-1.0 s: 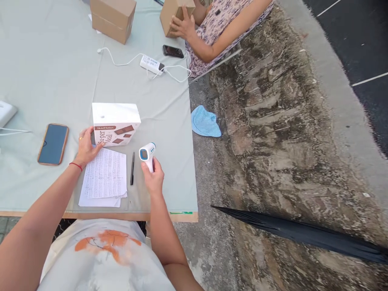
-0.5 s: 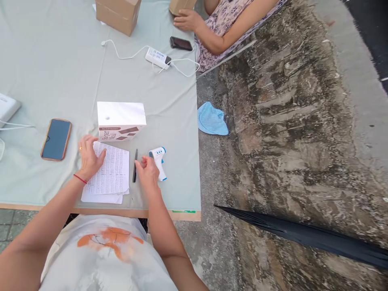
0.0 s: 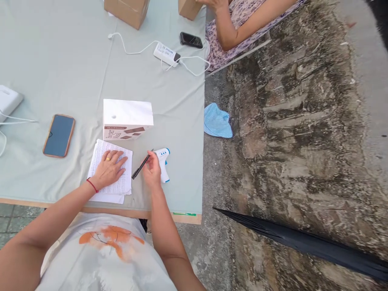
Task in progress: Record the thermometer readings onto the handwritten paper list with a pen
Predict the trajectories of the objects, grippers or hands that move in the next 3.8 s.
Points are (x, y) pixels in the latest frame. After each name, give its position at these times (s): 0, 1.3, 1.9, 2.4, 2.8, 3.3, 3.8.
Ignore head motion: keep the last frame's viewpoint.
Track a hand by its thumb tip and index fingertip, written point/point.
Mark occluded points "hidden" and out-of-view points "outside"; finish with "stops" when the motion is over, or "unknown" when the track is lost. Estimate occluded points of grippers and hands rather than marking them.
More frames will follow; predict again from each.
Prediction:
black pen: (141, 167) (145, 165) (146, 165) (146, 165) (147, 165) (147, 165) (149, 167)
right hand: (142, 161)/(144, 154) (131, 157)/(129, 158) (132, 157)/(130, 159) (132, 157)/(131, 159) (133, 157)/(131, 158) (134, 158)/(132, 158) (140, 155)/(138, 153)

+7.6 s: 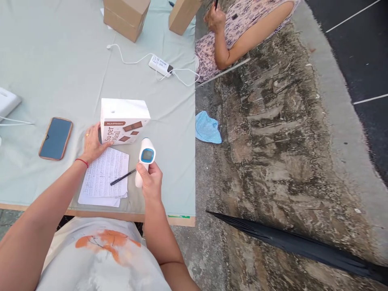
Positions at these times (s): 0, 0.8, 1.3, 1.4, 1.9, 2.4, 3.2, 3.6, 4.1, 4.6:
white and blue infrared thermometer: (145, 158) (157, 166) stops
black pen: (124, 177) (123, 177) (156, 178) (151, 173) (141, 169) (140, 169) (141, 169) (141, 169) (141, 169) (137, 173)
left hand: (113, 142)/(103, 124) (111, 159)/(111, 151) (117, 166)/(123, 163) stops
right hand: (136, 163)/(137, 163) (138, 172)/(133, 167) (142, 169)/(144, 171) (139, 166)/(139, 166) (129, 163)/(129, 164) (129, 163)/(129, 164) (130, 163)/(129, 164) (130, 163)/(130, 165) (131, 163)/(131, 164) (137, 165)/(134, 160)

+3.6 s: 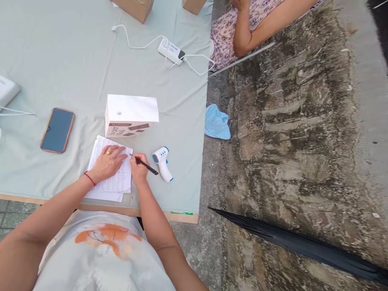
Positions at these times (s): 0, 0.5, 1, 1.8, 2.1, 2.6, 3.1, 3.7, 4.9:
white and blue infrared thermometer: (162, 162) (162, 162) (162, 162) (159, 156) (136, 150) (131, 143) (132, 143) (151, 150) (162, 160)
black pen: (145, 165) (146, 165) (142, 169) (132, 187) (132, 187) (132, 187) (132, 187) (132, 187) (156, 165)
right hand: (133, 157)/(133, 159) (134, 157)/(134, 159) (140, 159)/(137, 154) (152, 161)/(157, 157) (130, 156)/(132, 155) (126, 147)/(128, 140) (127, 147)/(129, 142) (145, 155)/(152, 148) (141, 158)/(138, 154)

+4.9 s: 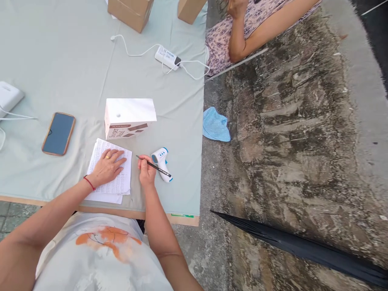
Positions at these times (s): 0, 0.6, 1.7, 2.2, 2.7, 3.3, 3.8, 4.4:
white and blue infrared thermometer: (161, 162) (161, 162) (161, 162) (161, 162) (161, 162) (161, 162) (160, 158) (129, 146)
black pen: (154, 166) (145, 166) (142, 166) (142, 165) (143, 166) (137, 171) (128, 173) (128, 173)
left hand: (121, 166)/(125, 161) (121, 167)/(126, 161) (121, 167)/(128, 161) (121, 167)/(127, 161) (122, 167)/(126, 161) (120, 165)/(123, 162) (113, 138)/(107, 120) (110, 132)/(108, 126)
right hand: (141, 160)/(137, 156) (132, 160)/(131, 162) (132, 161)/(131, 161) (133, 160)/(131, 162) (133, 160)/(132, 162) (142, 162)/(137, 156) (155, 163)/(164, 156) (126, 152)/(126, 148)

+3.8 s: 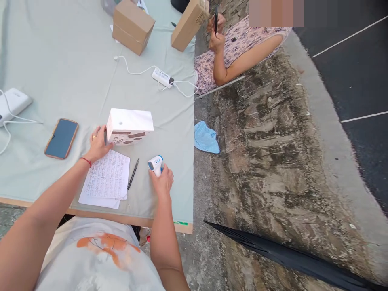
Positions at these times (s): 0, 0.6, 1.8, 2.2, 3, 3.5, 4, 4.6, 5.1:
white and blue infrared thermometer: (156, 166) (129, 152) (149, 156) (154, 162) (157, 168) stops
black pen: (133, 174) (133, 174) (133, 174) (133, 174) (144, 174) (146, 170) (142, 168) stops
left hand: (113, 145)/(109, 127) (111, 138)/(109, 132) (113, 142)/(106, 127) (112, 143)/(107, 127) (109, 155)/(109, 148) (123, 167)/(124, 162) stops
right hand: (151, 170)/(161, 164) (126, 158)/(126, 154) (142, 161)/(143, 158) (149, 167)/(157, 164) (142, 169)/(143, 163) (133, 165)/(133, 166) (130, 167)/(129, 169) stops

